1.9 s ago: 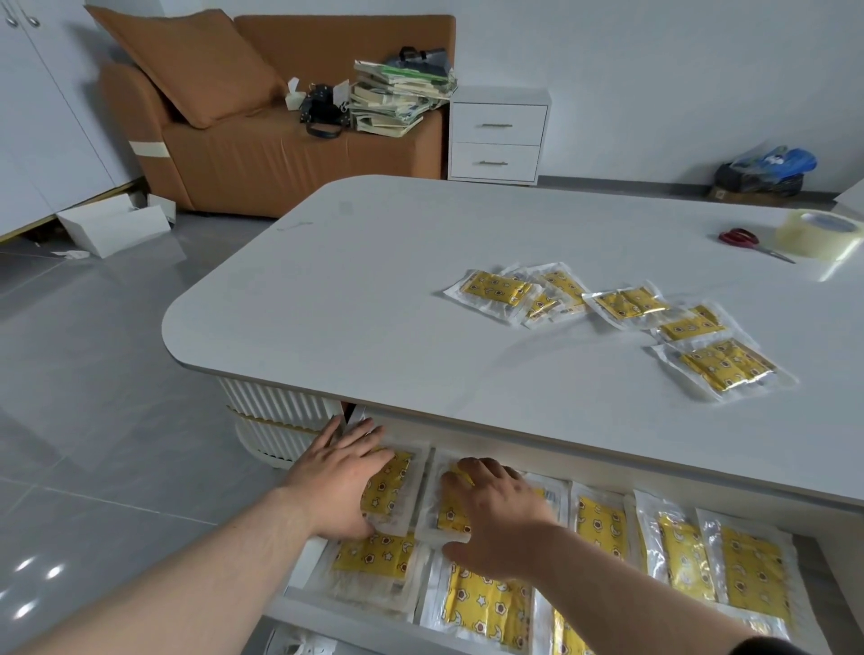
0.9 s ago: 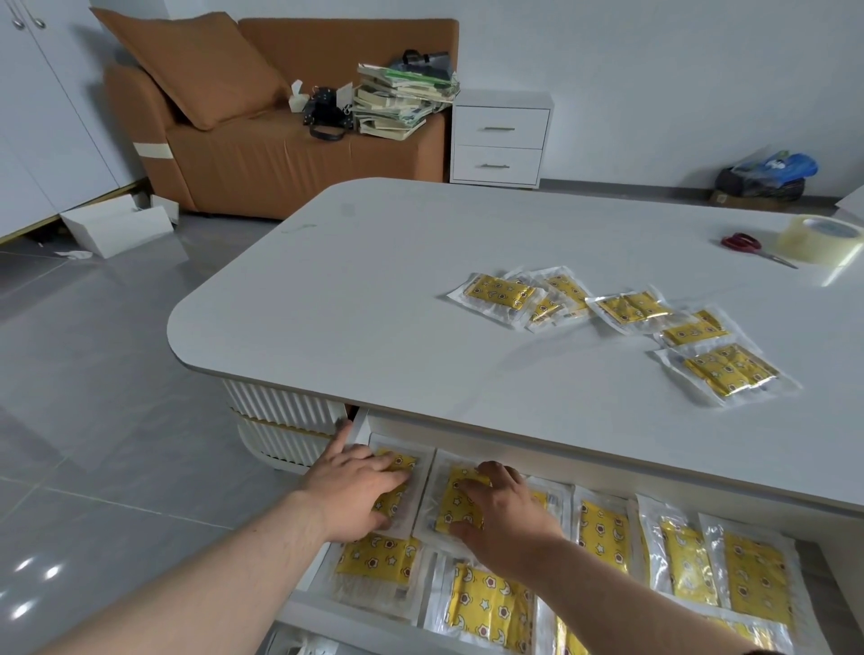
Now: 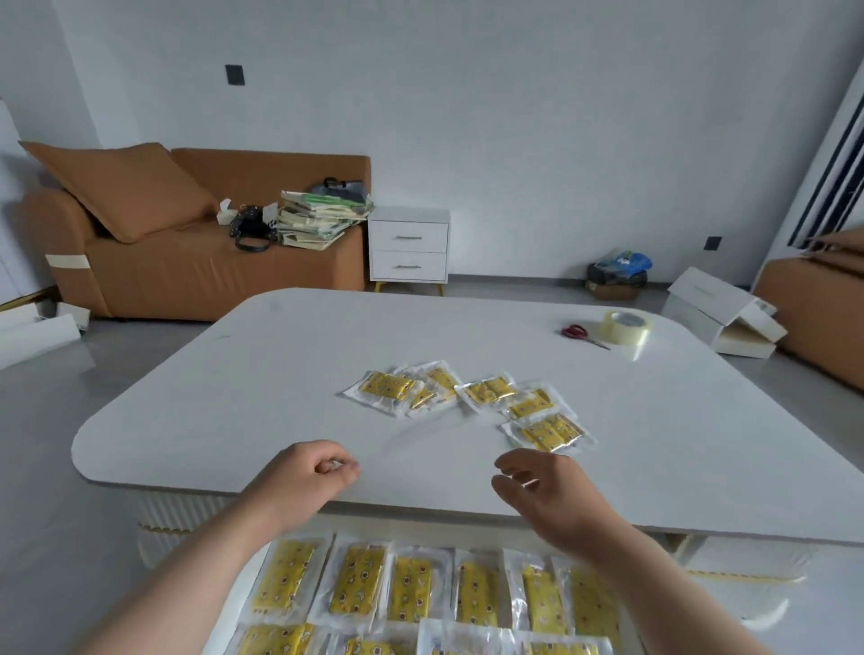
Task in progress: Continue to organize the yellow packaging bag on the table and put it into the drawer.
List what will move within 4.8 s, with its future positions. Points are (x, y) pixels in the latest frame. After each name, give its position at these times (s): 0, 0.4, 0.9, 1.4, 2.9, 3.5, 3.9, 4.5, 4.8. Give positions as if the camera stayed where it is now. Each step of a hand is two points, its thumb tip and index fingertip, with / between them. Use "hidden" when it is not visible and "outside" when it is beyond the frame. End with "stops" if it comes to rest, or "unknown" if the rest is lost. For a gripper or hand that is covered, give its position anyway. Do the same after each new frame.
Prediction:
small stack of yellow packets: (387, 389) (387, 389) (398, 393) (395, 400) (399, 401) (398, 399) (398, 398) (403, 386) (406, 362)
yellow packet in clear wrapper: (549, 432) (549, 432) (542, 440) (546, 449) (531, 420) (494, 394) (496, 390) (495, 378) (506, 380)
left hand: (359, 468)/(360, 470) (379, 400)/(394, 400) (376, 387)/(405, 371) (393, 408)/(399, 379) (405, 396)/(412, 377) (396, 392)/(408, 382) (396, 393)/(402, 372) (405, 381)/(398, 375) (407, 359)/(407, 354)
right hand: (495, 480)/(493, 466) (548, 421)/(527, 405) (563, 433)/(524, 417) (543, 450)/(537, 422) (531, 424)/(533, 418) (487, 391)/(479, 368) (491, 389)/(484, 368) (493, 379)/(489, 362) (508, 382)/(506, 361)

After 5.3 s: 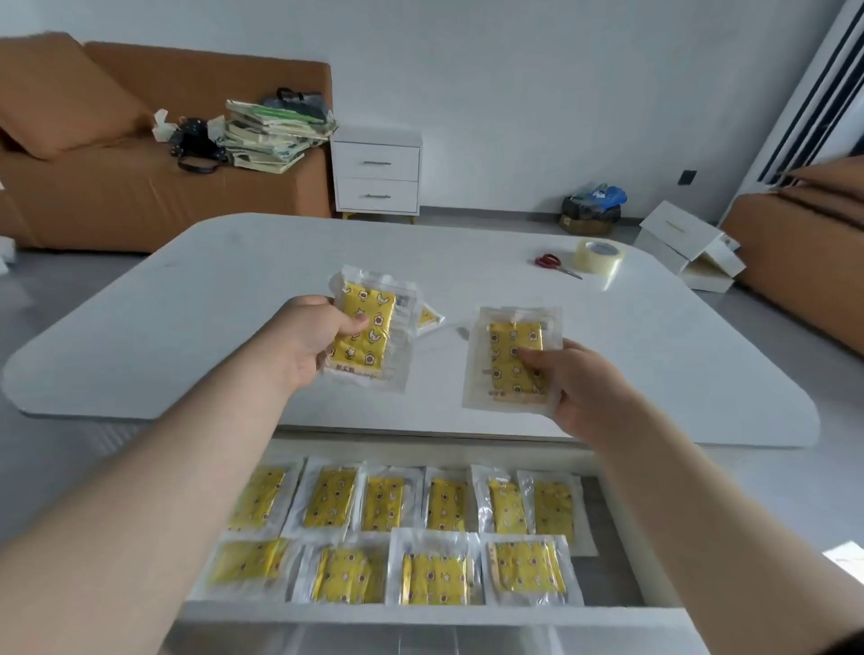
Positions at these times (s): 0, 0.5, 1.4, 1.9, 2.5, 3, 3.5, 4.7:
small stack of yellow packets: (365, 330) (365, 499) (387, 498) stops
yellow packet in clear wrapper: (514, 359) (526, 492) (469, 492) (469, 494) (451, 497) (445, 502) stops
left hand: (370, 328)/(370, 317) (374, 501)/(359, 490) (393, 491)/(376, 490) (384, 492)/(366, 485) (387, 495)/(366, 488) (386, 496)/(364, 475) (398, 541)/(405, 476) (385, 529)/(382, 461)
right hand: (515, 363)/(512, 346) (523, 493)/(526, 477) (466, 494)/(472, 497) (460, 492)/(474, 493) (445, 490)/(466, 486) (449, 492)/(476, 479) (431, 545)/(429, 496) (434, 512)/(441, 467)

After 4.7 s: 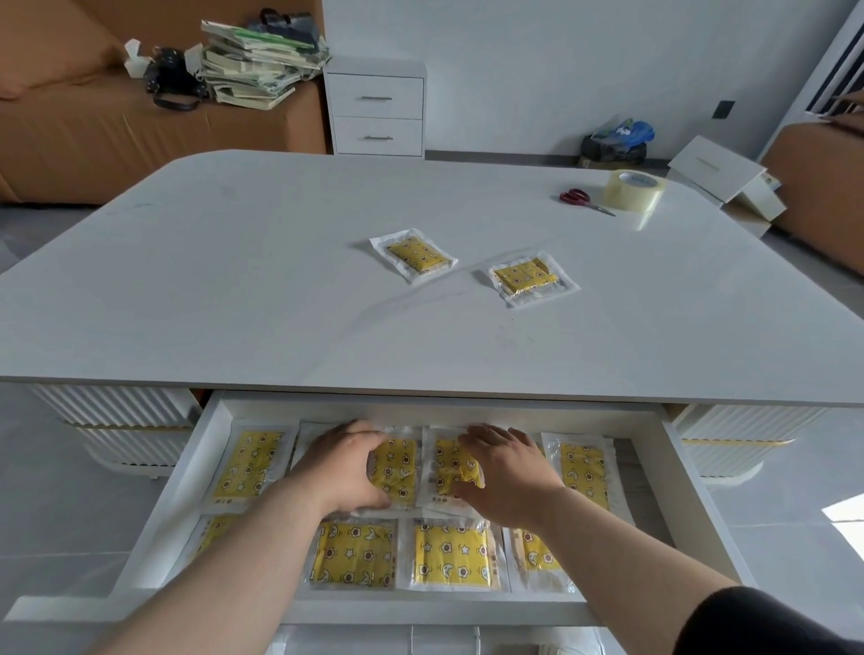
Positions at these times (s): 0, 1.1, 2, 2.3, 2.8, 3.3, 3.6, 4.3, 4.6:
yellow packet in clear wrapper: (455, 467) (464, 452) stops
yellow packet in clear wrapper: (416, 254) (416, 254) (420, 255) (414, 257) (418, 241) (471, 311) (522, 464) (532, 471) (531, 472)
yellow packet in clear wrapper: (527, 277) (527, 277) (527, 283) (527, 279) (540, 260) (616, 324) (652, 462) (606, 452) (612, 453)
left hand: (394, 498)/(389, 423) (439, 356)/(435, 354) (432, 255)/(403, 243) (428, 265)/(400, 249) (415, 246)/(412, 232) (462, 315)/(461, 294) (521, 483)/(503, 448) (521, 479)/(513, 464) (518, 470)/(495, 448)
right hand: (449, 480)/(456, 429) (497, 358)/(486, 344) (537, 281)/(516, 251) (529, 283)/(521, 256) (545, 260)/(546, 250) (622, 332)/(627, 323) (676, 490)/(660, 470) (621, 465)/(619, 466) (628, 462)/(626, 463)

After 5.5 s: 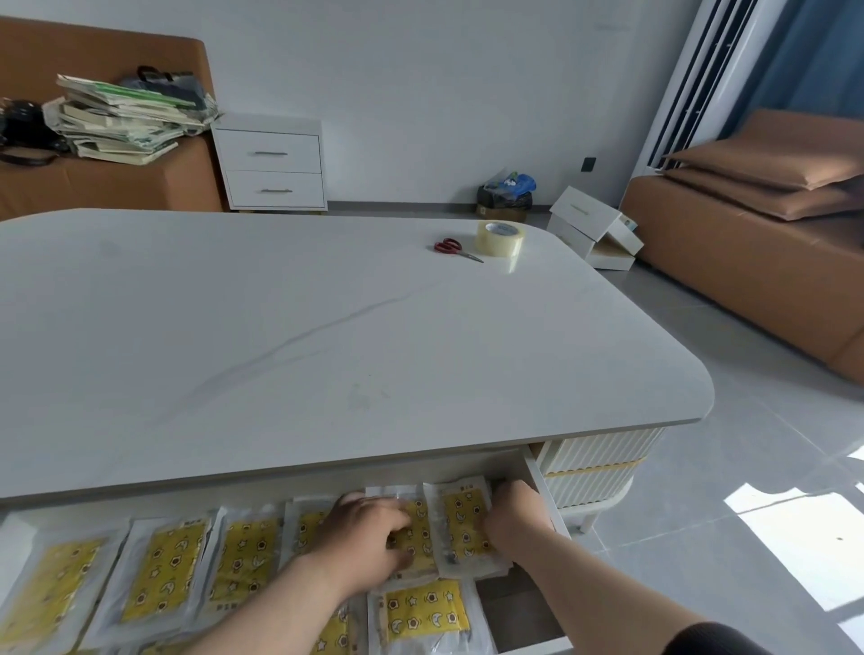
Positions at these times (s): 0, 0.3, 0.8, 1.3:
left hand: (416, 549)/(415, 503) (416, 557)/(410, 494) (413, 565)/(406, 495) (413, 577)/(394, 487)
right hand: (503, 517)/(494, 509) (487, 533)/(459, 491) (479, 540)/(460, 492) (473, 560)/(461, 485)

